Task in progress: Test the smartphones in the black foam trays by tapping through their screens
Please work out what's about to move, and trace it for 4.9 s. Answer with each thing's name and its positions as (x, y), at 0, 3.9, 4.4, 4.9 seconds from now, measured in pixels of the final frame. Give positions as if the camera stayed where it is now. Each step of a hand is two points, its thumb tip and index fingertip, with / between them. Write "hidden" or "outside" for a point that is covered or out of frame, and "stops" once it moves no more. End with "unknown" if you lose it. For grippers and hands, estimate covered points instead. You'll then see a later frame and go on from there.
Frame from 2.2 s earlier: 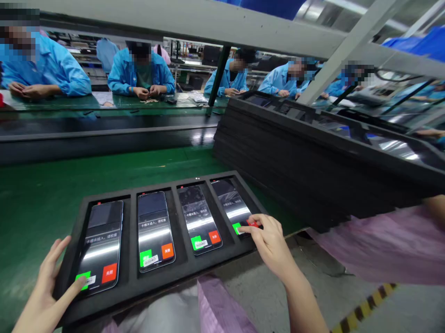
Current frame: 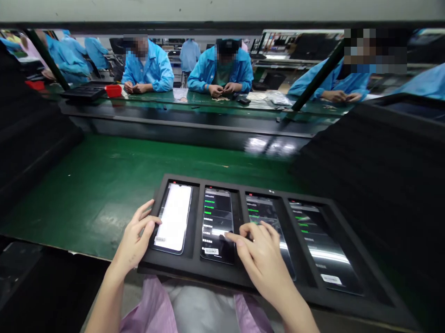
right hand: (242, 239)/(226, 235) (276, 240)/(294, 221) (373, 288)/(335, 265) (306, 287)/(279, 269)

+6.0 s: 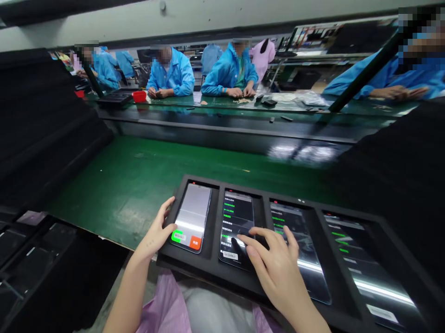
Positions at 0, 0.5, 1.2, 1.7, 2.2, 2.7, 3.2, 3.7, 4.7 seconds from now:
left hand: (175, 226)/(173, 199) (176, 228)/(176, 195) (178, 223)/(175, 196) (177, 214)/(173, 195) (179, 210)/(174, 192) (183, 220)/(174, 196) (179, 216)/(173, 196) (177, 221)/(173, 199) (180, 210)/(171, 184)
right hand: (250, 248)/(239, 239) (254, 249)/(241, 240) (269, 256)/(250, 249) (319, 280)/(291, 269) (436, 329)/(376, 300) outside/(400, 318) (364, 312)/(320, 284) (239, 269)/(228, 258) (251, 241)/(242, 231)

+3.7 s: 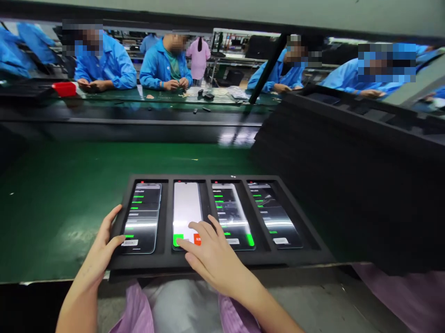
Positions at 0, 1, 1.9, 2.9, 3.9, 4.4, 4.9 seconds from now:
left hand: (125, 228)/(120, 205) (127, 216)/(115, 190) (128, 231)/(121, 198) (126, 219)/(118, 199) (123, 213)/(116, 197) (121, 210)/(114, 197) (117, 237)/(133, 217)
right hand: (187, 252)/(179, 245) (195, 223)/(190, 216) (197, 236)/(184, 232) (248, 229)/(232, 223) (280, 226)/(259, 224) (292, 211)/(272, 210) (302, 225)/(280, 219)

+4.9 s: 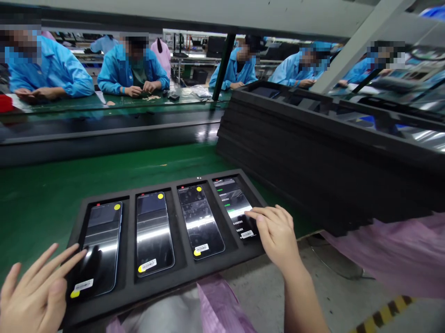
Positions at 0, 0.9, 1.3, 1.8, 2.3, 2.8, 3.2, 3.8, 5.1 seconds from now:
left hand: (64, 284)/(82, 254) (147, 251)/(154, 241) (148, 250)/(156, 242) (82, 273)/(97, 271) (79, 261)/(100, 256) (121, 216)/(124, 201) (61, 258)/(59, 234) (76, 272)/(71, 234) (80, 266)/(73, 226)
right hand: (259, 217)/(243, 215) (207, 232)/(194, 227) (205, 231)/(192, 227) (257, 217)/(244, 220) (235, 223)/(222, 220) (216, 214)/(215, 198) (186, 247)/(175, 233) (162, 256)/(152, 251) (163, 251)/(154, 249)

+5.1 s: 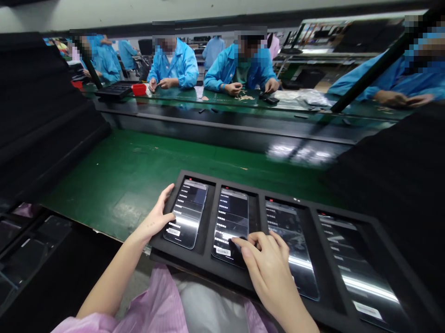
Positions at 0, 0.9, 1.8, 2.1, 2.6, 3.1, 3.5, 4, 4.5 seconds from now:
left hand: (174, 216)/(173, 184) (174, 204)/(172, 184) (181, 219)/(172, 191) (178, 217)/(169, 190) (171, 221)/(166, 193) (171, 224)/(172, 194) (170, 218)/(169, 192) (173, 210)/(169, 192) (172, 215)/(166, 194)
right hand: (246, 249)/(232, 241) (334, 275)/(303, 262) outside/(380, 314) (379, 320)/(337, 290) (241, 270)/(229, 253) (252, 259)/(239, 243) (271, 266)/(255, 249) (358, 297)/(320, 273) outside/(386, 312)

